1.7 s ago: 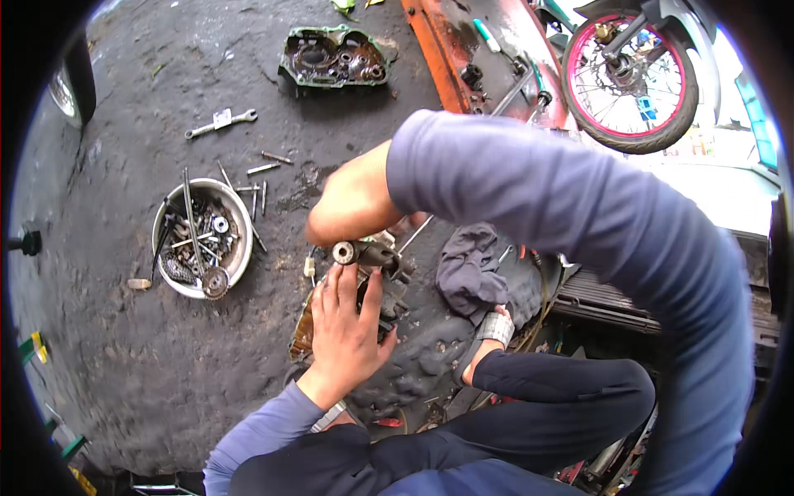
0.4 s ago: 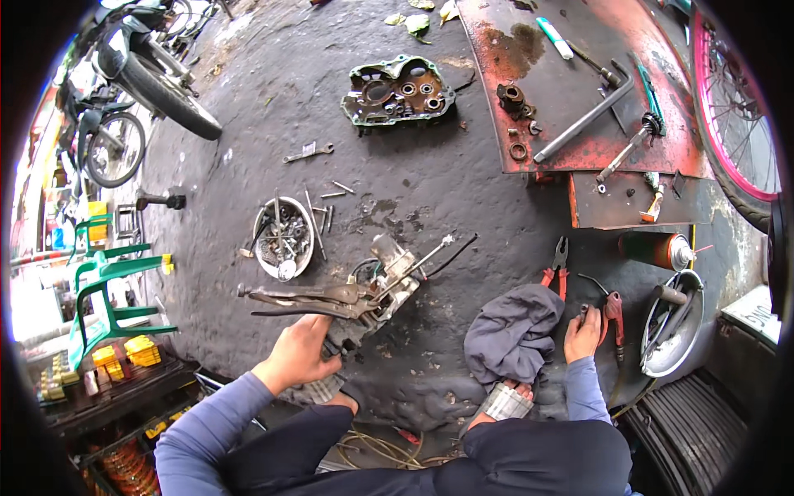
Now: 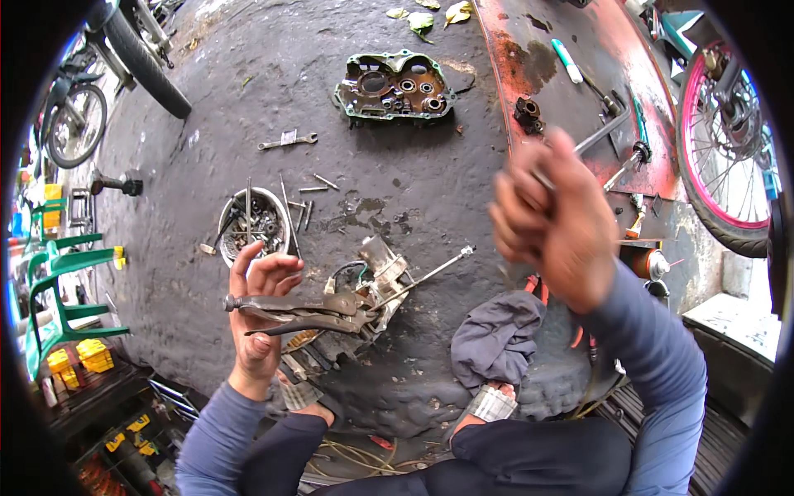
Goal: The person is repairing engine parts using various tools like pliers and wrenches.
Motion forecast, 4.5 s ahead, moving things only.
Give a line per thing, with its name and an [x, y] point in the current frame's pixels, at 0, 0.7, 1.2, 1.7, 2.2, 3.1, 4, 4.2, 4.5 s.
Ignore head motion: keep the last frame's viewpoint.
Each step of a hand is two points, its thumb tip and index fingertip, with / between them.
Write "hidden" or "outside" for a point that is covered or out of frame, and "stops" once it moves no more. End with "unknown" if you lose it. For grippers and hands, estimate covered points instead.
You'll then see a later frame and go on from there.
steel locking pliers: [304, 312] [317, 310] [312, 309] [318, 314] [335, 333] [322, 281] [436, 312] [475, 314] [489, 297]
long combination wrench: [541, 180] [464, 206] [450, 202] [447, 191] [420, 175] [448, 153] [498, 278] stops
left hand: [264, 337]/[259, 240] [283, 289]/[281, 291] [277, 289]/[277, 292] [280, 306]/[278, 308] [321, 351]/[310, 356] [259, 215]/[264, 239] [478, 410]/[477, 399] [419, 369]/[404, 370] [479, 279]/[490, 280]
right hand: [550, 128]/[535, 205] [418, 139]/[432, 172] [435, 203]/[455, 224] [440, 205]/[457, 226] [419, 194]/[435, 206] [440, 163]/[441, 190] [435, 339]/[439, 339] [460, 343]/[473, 346] [493, 273]/[483, 312]

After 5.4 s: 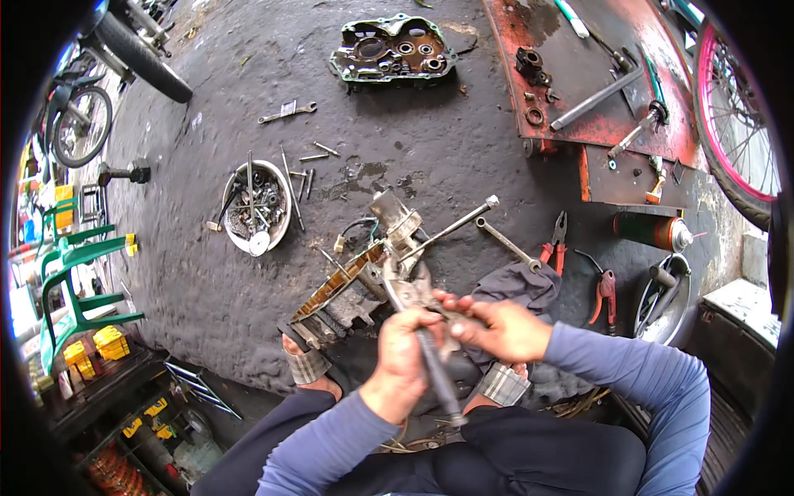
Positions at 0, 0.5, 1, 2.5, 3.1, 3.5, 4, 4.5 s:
steel locking pliers: [419, 329] [387, 328] [400, 330] [399, 331] [410, 326] [425, 321] [451, 275] [464, 283]
left hand: [432, 315]/[446, 293] [395, 314]/[413, 294] [409, 326]/[408, 293] [415, 330]/[412, 292] [420, 323]/[413, 288] [423, 312]/[424, 274] [463, 263]/[456, 242] [492, 277]/[471, 250]
right hand: [454, 336]/[460, 309] [401, 359]/[401, 364] [399, 383]/[426, 342] [418, 407]/[438, 349] [445, 412]/[484, 380] [453, 404]/[487, 418] [501, 335]/[516, 322] [500, 332]/[509, 325]

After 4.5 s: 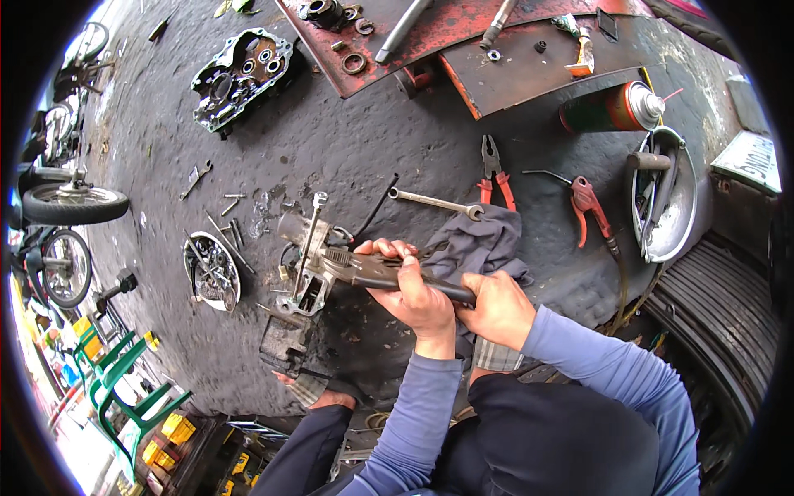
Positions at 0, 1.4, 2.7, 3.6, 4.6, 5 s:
steel locking pliers: [387, 274] [329, 333] [341, 335] [332, 327] [331, 326] [324, 349]
left hand: [406, 259]/[371, 241] [326, 331]/[324, 289] [326, 307]/[352, 303] [303, 333]/[262, 314] [337, 356]/[324, 331] [328, 352]/[338, 317]
right hand: [458, 305]/[468, 292] [372, 388]/[390, 316] [389, 379]/[387, 333] [392, 347]/[381, 315] [373, 344]/[386, 325] [361, 379]/[383, 327]

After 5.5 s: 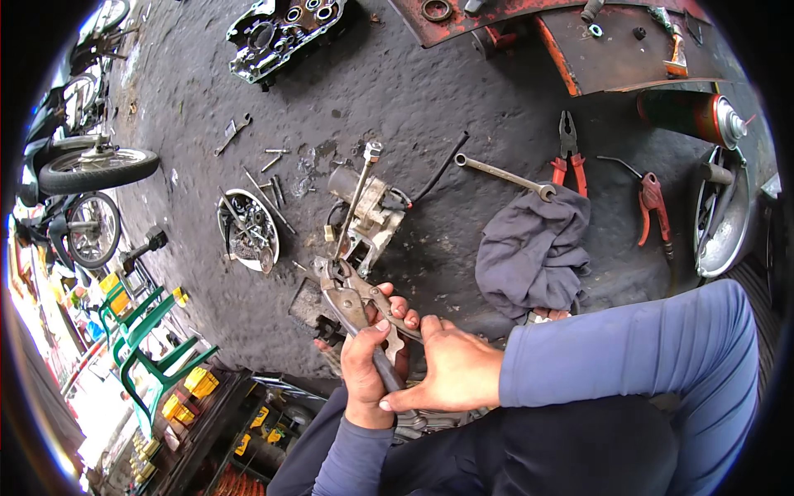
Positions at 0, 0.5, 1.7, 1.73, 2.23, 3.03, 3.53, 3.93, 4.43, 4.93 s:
steel locking pliers: [367, 319] [360, 318] [381, 300] [382, 299] [379, 294] [384, 316] [385, 314] [387, 306] [387, 305] [383, 290]
left hand: [383, 329]/[389, 287] [379, 326]/[388, 290] [396, 274]/[399, 278] [397, 274]/[399, 278] [392, 271]/[396, 273] [392, 287]/[397, 271] [395, 289]/[395, 268] [395, 287]/[395, 267] [397, 285]/[398, 267] [393, 269]/[395, 272]
right hand: [385, 405]/[433, 332] [371, 397]/[421, 338] [412, 368]/[438, 320] [413, 367]/[439, 320] [418, 365]/[432, 324] [422, 388]/[416, 405] [421, 395]/[443, 397] [411, 373]/[455, 304] [422, 369]/[449, 311] [423, 337]/[436, 314]

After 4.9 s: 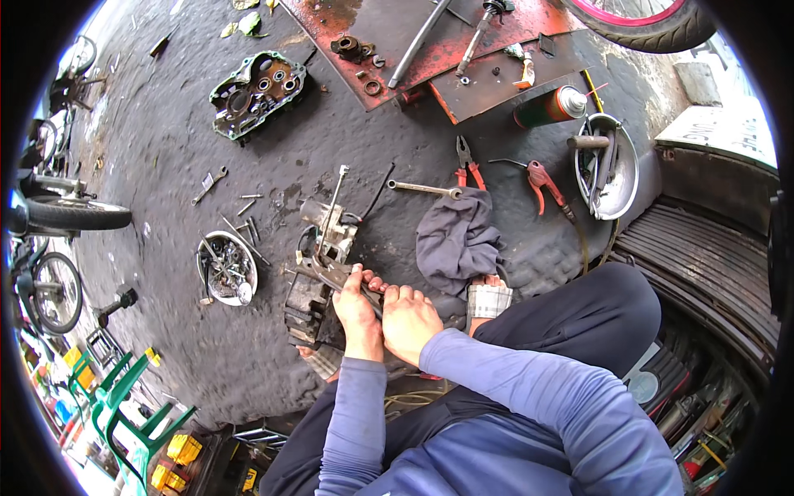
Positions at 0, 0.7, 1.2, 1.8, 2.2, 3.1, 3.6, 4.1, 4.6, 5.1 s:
steel locking pliers: [354, 283] [339, 287] [333, 294] [330, 291] [331, 289] [328, 281] [330, 277] [328, 266] [329, 251] [351, 246]
engine crankcase half with long stud and starter motor: [318, 273] [317, 260] [315, 263] [312, 266] [312, 267] [306, 270] [304, 269] [302, 265] [306, 260] [319, 249]
left hand: [358, 264]/[359, 268] [320, 296]/[284, 258] [319, 296]/[286, 268] [314, 302]/[282, 273] [311, 303]/[279, 275] [303, 306]/[269, 275] [305, 304]/[265, 276] [306, 300]/[268, 273] [300, 287]/[268, 260] [319, 284]/[286, 261]
right hand: [390, 313]/[396, 295] [376, 315]/[381, 302] [373, 331]/[375, 298] [377, 325]/[375, 293] [376, 318]/[375, 287] [370, 305]/[369, 275] [377, 293]/[365, 266] [373, 257]/[358, 243] [374, 245]/[365, 235] [385, 248]/[380, 237]

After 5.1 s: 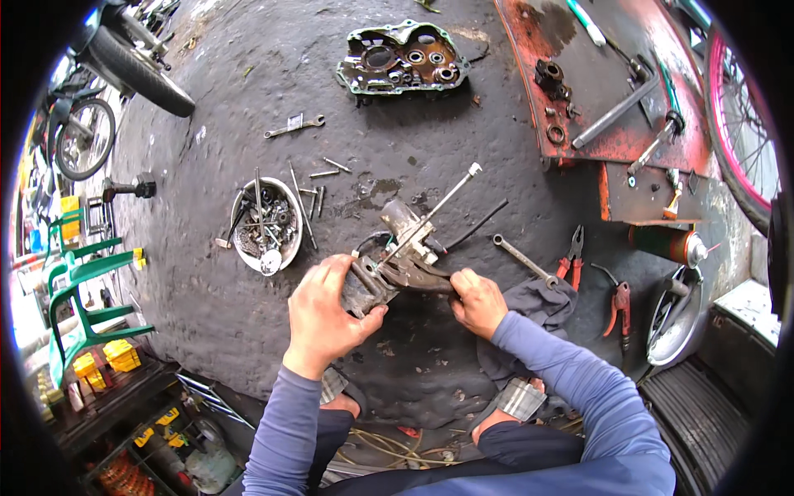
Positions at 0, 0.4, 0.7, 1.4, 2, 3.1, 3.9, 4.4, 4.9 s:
steel locking pliers: [419, 277] [427, 283] [415, 284] [416, 323] [420, 309] [461, 333] [565, 343] [554, 338] [530, 314]
engine crankcase half with long stud and starter motor: [385, 263] [368, 289] [361, 269] [383, 282] [389, 278] [389, 278] [408, 325] [396, 315] [370, 267]
left hand: [375, 307]/[351, 261] [477, 298]/[468, 283] [450, 308]/[454, 299] [422, 366]/[391, 375] [382, 396]/[403, 392] [407, 469]/[422, 451] [347, 339]/[351, 300] [379, 374]/[349, 347] [390, 319]/[344, 318]
right hand: [454, 298]/[455, 284] [459, 263]/[460, 261] [434, 282]/[434, 304] [429, 337]/[403, 346] [428, 332]/[405, 343] [441, 385]/[429, 359] [557, 376]/[563, 363] [556, 369]/[535, 351] [534, 361]/[503, 325]

